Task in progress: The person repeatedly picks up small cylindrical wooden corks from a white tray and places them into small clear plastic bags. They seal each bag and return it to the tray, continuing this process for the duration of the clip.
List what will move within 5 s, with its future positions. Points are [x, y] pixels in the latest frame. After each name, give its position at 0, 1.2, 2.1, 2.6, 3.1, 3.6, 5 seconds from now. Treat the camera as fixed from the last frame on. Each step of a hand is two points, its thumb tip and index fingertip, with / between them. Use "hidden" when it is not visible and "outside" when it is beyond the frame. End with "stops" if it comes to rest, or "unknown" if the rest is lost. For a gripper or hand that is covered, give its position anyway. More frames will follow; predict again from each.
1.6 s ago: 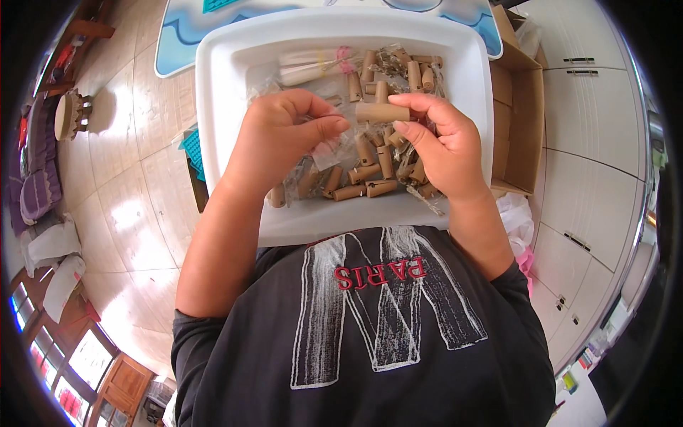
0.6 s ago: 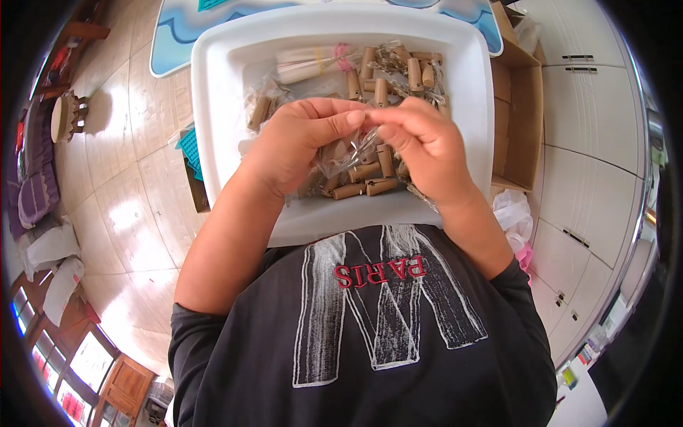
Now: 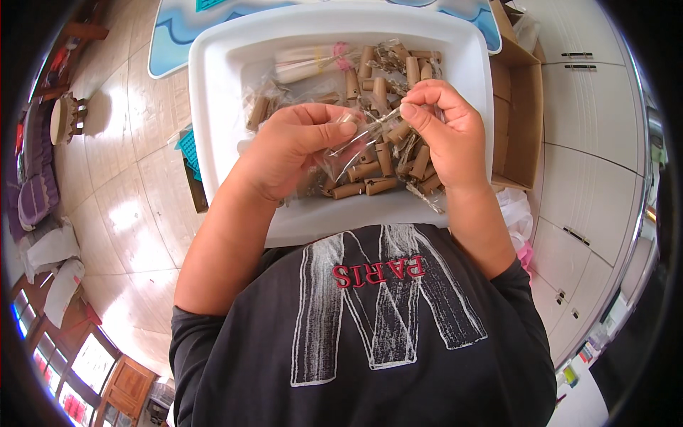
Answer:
wooden cork with cord: [344, 147] [349, 133] [354, 135] [356, 135] [358, 137] [365, 141] hidden
small clear plastic bag: [348, 147] [353, 136] [374, 145] [361, 130] [364, 131] [371, 139] hidden
left hand: [350, 123]/[359, 118] [350, 104]/[353, 102] [372, 129]/[380, 121] [340, 102]/[346, 100] [341, 102]/[344, 100] [337, 107]/[348, 106] [381, 94]/[367, 88]
right hand: [402, 111]/[408, 107] [386, 116]/[383, 113] [391, 105]/[393, 106] [401, 103]/[395, 102] [389, 108]/[386, 107] [397, 108]/[394, 110] [455, 80]/[435, 73]

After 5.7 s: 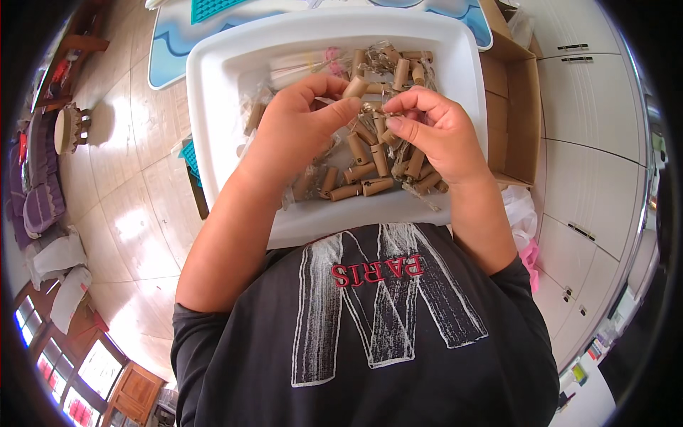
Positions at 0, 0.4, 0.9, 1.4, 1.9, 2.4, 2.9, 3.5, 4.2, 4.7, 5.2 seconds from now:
wooden cork with cord: [354, 91] [356, 96] [365, 118] [395, 82] [422, 76] [406, 79] [505, 322] [496, 189] [467, 98] [424, 97] [393, 115]
small clear plastic bag: hidden hidden hidden hidden hidden [361, 69] [359, 56] [340, 91] [339, 120] [350, 130] [350, 138]
left hand: [354, 102]/[350, 96] [347, 86]/[358, 93] [349, 87]/[362, 107] [284, 69]/[263, 75] [250, 68]/[251, 67] [339, 101]/[349, 83] [368, 101]/[363, 79] [325, 104]/[327, 102] [325, 111]/[318, 112] [341, 115]/[335, 113] [362, 131]/[358, 113]
right hand: [390, 118]/[385, 105] [390, 120]/[383, 112] [379, 123]/[374, 106] [436, 85]/[414, 88] [447, 87]/[408, 85] [438, 88]/[404, 87] [502, 262]/[496, 266] [484, 398]/[472, 423] [473, 137]/[440, 92] [440, 109]/[440, 80] [410, 125]/[405, 100]

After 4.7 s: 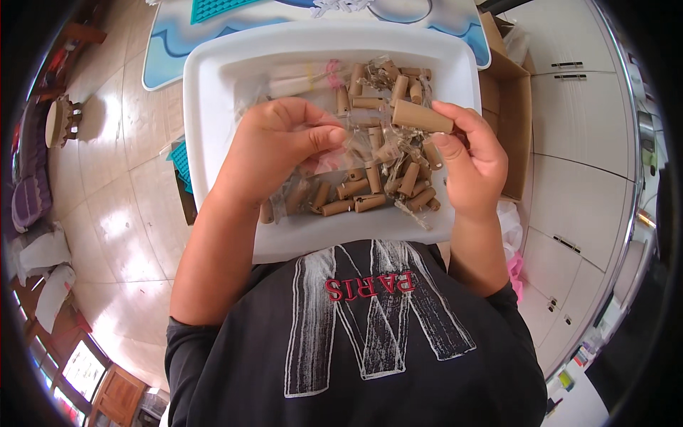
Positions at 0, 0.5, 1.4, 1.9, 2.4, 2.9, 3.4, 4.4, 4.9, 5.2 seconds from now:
wooden cork with cord: [423, 117] [390, 133] [355, 148] [355, 147] [348, 142] [341, 137] [355, 143] [347, 147] [284, 166] [249, 179]
small clear plastic bag: [347, 147] [345, 155] [355, 152] [352, 152] [359, 159] [346, 134] [358, 140] [352, 140] [287, 161] [251, 174]
left hand: [338, 131]/[332, 128] [359, 148]/[355, 130] [365, 135]/[371, 125] [354, 118]/[365, 117] [366, 135]/[374, 124] [342, 113]/[349, 109] [343, 111]/[349, 109] [334, 113]/[336, 98] [286, 138]/[287, 134] [353, 161]/[335, 151]
right hand: [438, 130]/[440, 101] [407, 145]/[403, 120] [393, 133]/[391, 118] [387, 137]/[386, 126] [377, 118]/[383, 113] [433, 91]/[420, 95] [385, 121]/[380, 120] [371, 118]/[366, 125] [487, 95]/[464, 90] [476, 96]/[452, 100]

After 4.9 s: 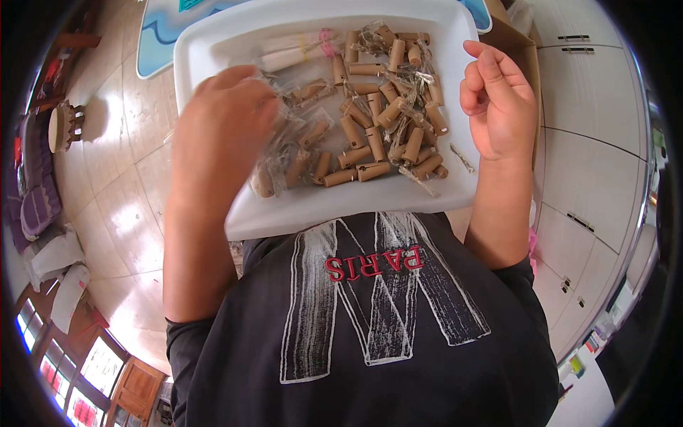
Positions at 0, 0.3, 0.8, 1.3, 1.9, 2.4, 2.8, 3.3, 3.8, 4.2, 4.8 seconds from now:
wooden cork with cord: [279, 136] [245, 152] stops
small clear plastic bag: [282, 131] [247, 148] stops
wooden cork with cord: [352, 131] [357, 125] [365, 116] [367, 104] [377, 89] [384, 90] [403, 69] [406, 65] [399, 64] [374, 85] [364, 117]
small clear plastic bag: hidden hidden hidden hidden hidden hidden hidden [254, 53] [326, 95] [331, 116] [331, 144]
left hand: [277, 105]/[279, 102] [354, 129]/[336, 120] [362, 110]/[344, 108] [366, 98]/[365, 96] [368, 108]/[365, 74] [355, 94]/[354, 67] [270, 50]/[249, 57] [249, 57]/[247, 52] [330, 80]/[321, 87] [348, 96]/[343, 91] [353, 123]/[354, 112]
right hand: [488, 51]/[464, 48] [477, 52]/[452, 58] [417, 71]/[402, 73] [417, 70]/[405, 73] [387, 105]/[382, 78] [396, 103]/[397, 77] [421, 78]/[411, 62] [419, 78]/[416, 58] [407, 83]/[414, 55] [388, 100]/[387, 76] [375, 123]/[366, 101]

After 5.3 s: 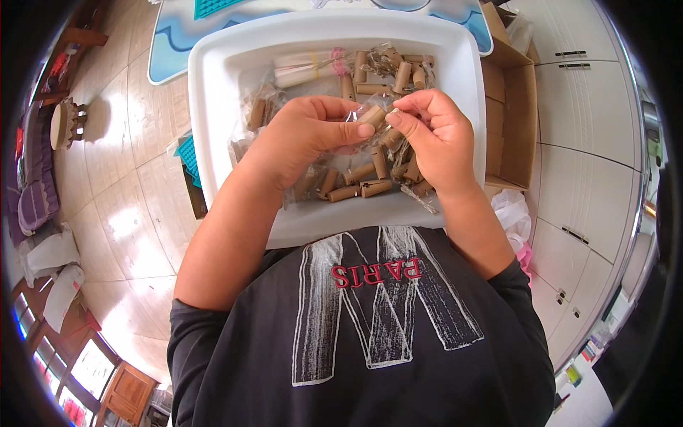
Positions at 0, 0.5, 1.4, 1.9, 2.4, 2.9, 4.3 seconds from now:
wooden cork with cord: [369, 120] [371, 129] [374, 146] [363, 131] [369, 137] stops
small clear plastic bag: [361, 133] [358, 144] [372, 149] [369, 125] [374, 130] stops
left hand: [373, 126]/[371, 120] [366, 125]/[373, 120] [376, 120]/[381, 109] [350, 99]/[354, 96] [351, 102]/[353, 98] [341, 108]/[355, 107] [358, 114]/[353, 103]
right hand: [391, 115]/[398, 110] [379, 131]/[386, 122] [386, 112]/[392, 104] [449, 79]/[435, 81] [398, 106]/[396, 109] [413, 94]/[396, 111] [390, 103]/[387, 116]

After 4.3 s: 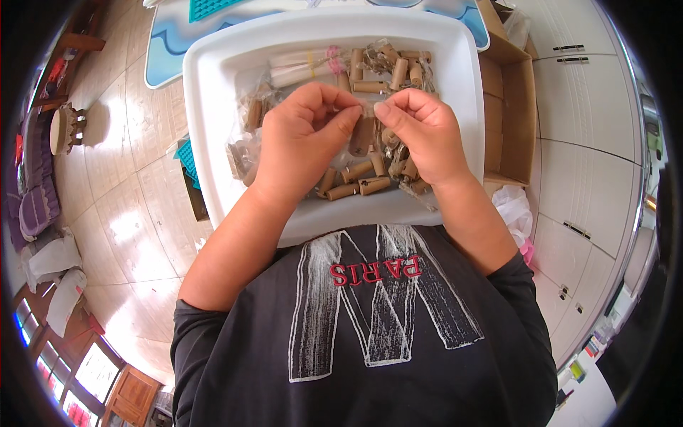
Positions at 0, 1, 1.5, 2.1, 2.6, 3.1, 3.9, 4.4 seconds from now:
wooden cork with cord: [362, 136] [259, 88] stops
small clear plastic bag: [365, 130] [262, 93] stops
wooden cork with cord: hidden [357, 130] [366, 123] [366, 117] [344, 96] [362, 130] [373, 130] hidden
small bundle of metallic cord: hidden hidden hidden hidden [404, 103] [386, 99] [382, 103] [385, 97]
left hand: [353, 112]/[348, 102] [343, 136]/[345, 120] [352, 128]/[351, 109] [356, 127]/[356, 104] [308, 90]/[327, 85] [337, 116]/[349, 113] [355, 113]/[362, 120] [325, 94]/[351, 100]
right hand: [386, 101]/[383, 113] [423, 86]/[410, 87] [372, 138]/[381, 123] [371, 136]/[380, 110] [400, 111]/[397, 94] [421, 93]/[402, 88] [418, 92]/[396, 92] [409, 101]/[397, 91]

